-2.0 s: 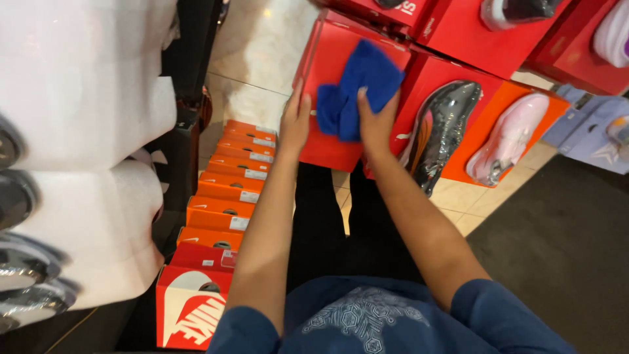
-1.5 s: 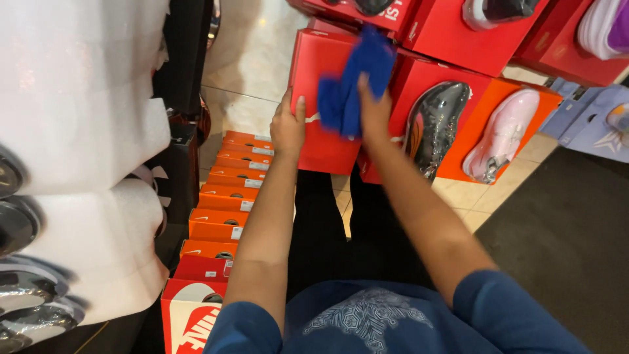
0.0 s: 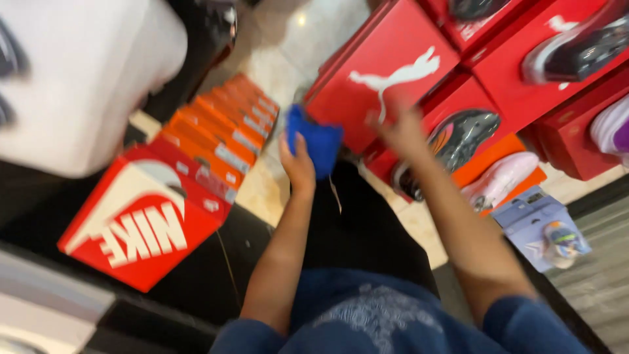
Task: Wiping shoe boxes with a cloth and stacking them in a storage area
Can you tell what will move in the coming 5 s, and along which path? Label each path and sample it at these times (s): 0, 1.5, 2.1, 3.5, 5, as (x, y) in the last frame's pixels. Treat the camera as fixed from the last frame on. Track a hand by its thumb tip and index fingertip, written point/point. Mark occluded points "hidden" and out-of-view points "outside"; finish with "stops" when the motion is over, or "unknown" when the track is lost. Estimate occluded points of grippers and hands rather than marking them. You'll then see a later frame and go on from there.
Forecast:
blue cloth: (314, 141) (369, 49) (381, 40) (464, 147) (459, 147)
red Puma shoe box: (385, 77) (385, 77) (385, 77) (453, 121) (442, 121)
left hand: (300, 132)/(287, 128) (389, 22)/(387, 22) (389, 7)/(390, 26) (477, 166)/(495, 151) (472, 163)/(496, 147)
right hand: (371, 120)/(383, 95) (365, 130)/(395, 73) (368, 130)/(397, 72) (458, 188)/(514, 158) (474, 176)/(513, 161)

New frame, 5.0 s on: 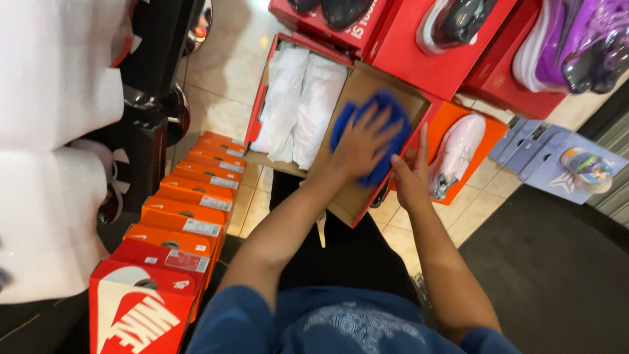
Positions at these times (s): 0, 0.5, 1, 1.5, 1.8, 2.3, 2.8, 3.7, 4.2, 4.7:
blue cloth: (371, 136) (355, 136) (348, 152) (347, 165) (266, 165) (252, 221) (279, 196) (276, 228) (282, 204) (294, 194)
red Puma shoe box: (339, 120) (339, 121) (343, 120) (343, 123) (308, 119) (282, 111) (298, 114) (282, 178) (284, 157) (284, 150)
left hand: (391, 146)/(404, 125) (378, 148)/(379, 117) (370, 170)/(375, 137) (358, 178)/(375, 161) (261, 168)/(252, 143) (245, 192)/(250, 201) (259, 175)/(266, 165) (259, 216)/(269, 211) (267, 197)/(271, 192) (280, 191)/(273, 192)
right hand: (396, 159)/(429, 131) (390, 157)/(429, 126) (390, 157)/(427, 124) (393, 161)/(430, 130) (313, 158)/(353, 114) (268, 88)/(270, 51) (283, 102)/(282, 80) (274, 180)/(271, 167) (276, 159)/(277, 147) (276, 151)/(285, 140)

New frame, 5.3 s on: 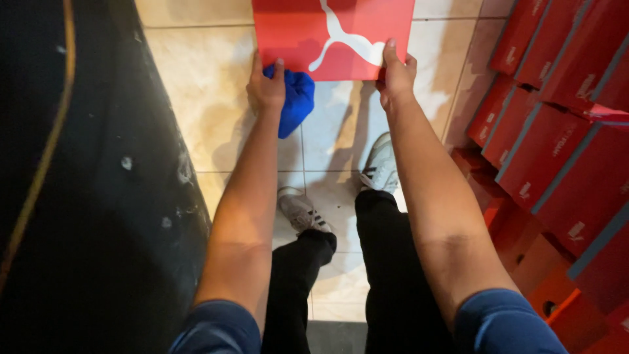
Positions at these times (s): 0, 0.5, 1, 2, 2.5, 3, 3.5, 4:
blue cloth: (294, 98) (288, 97) (451, 326) outside outside outside outside outside
red Puma shoe box: (334, 31) (320, 30) stops
left hand: (280, 62)/(260, 49) (267, 69)/(247, 61) (421, 328)/(447, 279) outside outside outside outside outside
right hand: (396, 42)/(394, 49) (381, 67)/(406, 64) (436, 332)/(480, 305) outside outside outside outside outside

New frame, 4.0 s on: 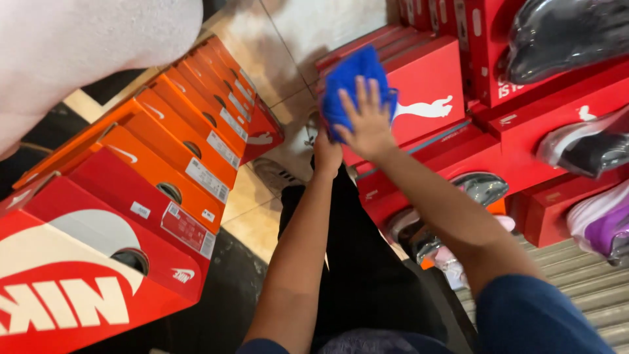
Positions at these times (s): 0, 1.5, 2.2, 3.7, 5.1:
blue cloth: (356, 90) (428, 88) (443, 84) (420, 136) (362, 174)
red Puma shoe box: (398, 106) (383, 106) (383, 99) (409, 108) (394, 113)
left hand: (340, 130)/(332, 119) (333, 131)/(321, 118) (335, 130)/(320, 112) (375, 114)/(373, 74) (373, 190)/(368, 157)
right hand: (336, 125)/(341, 91) (384, 100)/(434, 70) (450, 66)/(454, 74) (458, 110)/(426, 118) (373, 169)/(352, 167)

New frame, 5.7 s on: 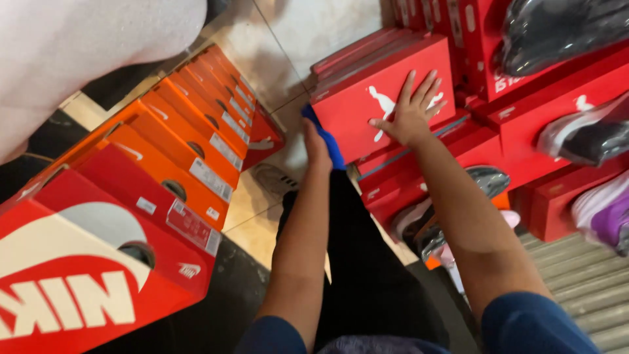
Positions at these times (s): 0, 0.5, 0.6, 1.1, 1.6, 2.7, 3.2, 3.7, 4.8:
blue cloth: (325, 138) (328, 153) (320, 133) (362, 72) (325, 98) (460, 149) (454, 147) (446, 144) (409, 141)
red Puma shoe box: (383, 101) (383, 101) (383, 101) (383, 101) (383, 101) (418, 147) (414, 136) (400, 135) (402, 131)
left hand: (307, 115)/(309, 111) (315, 129)/(320, 130) (308, 118)/(311, 113) (378, 51)/(371, 64) (333, 82)/(325, 90) (470, 163)/(477, 154) (450, 172)/(474, 163) (450, 169)/(471, 159) (418, 153)/(424, 130)
right hand: (368, 120)/(412, 72) (363, 120)/(406, 71) (365, 121)/(407, 73) (363, 125)/(400, 79) (365, 130)/(402, 82) (456, 182)/(514, 156) (454, 183)/(511, 156) (455, 183)/(504, 156) (459, 169)/(507, 138)

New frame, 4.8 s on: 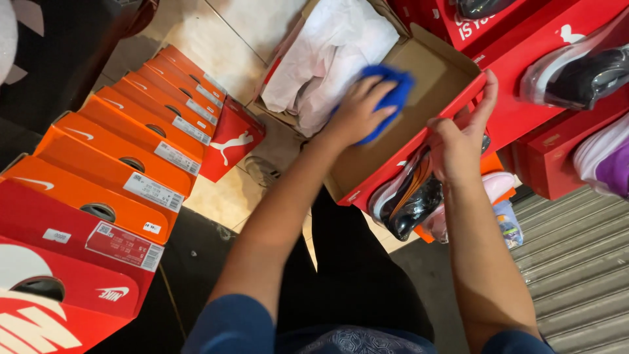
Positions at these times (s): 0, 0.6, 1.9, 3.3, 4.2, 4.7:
blue cloth: (381, 98) (423, 84) (278, 190) (211, 233) (220, 207) (224, 206)
red Puma shoe box: (369, 88) (363, 89) (320, 82) (214, 184) (204, 164) (207, 163)
left hand: (394, 111)/(396, 83) (430, 109)/(450, 80) (259, 173)/(264, 172) (198, 216)/(197, 206) (203, 201)/(187, 195) (205, 203)/(192, 196)
right hand: (436, 123)/(492, 77) (432, 130)/(493, 80) (342, 34)/outside (234, 182)/(231, 160) (231, 160)/(241, 152) (236, 164)/(259, 144)

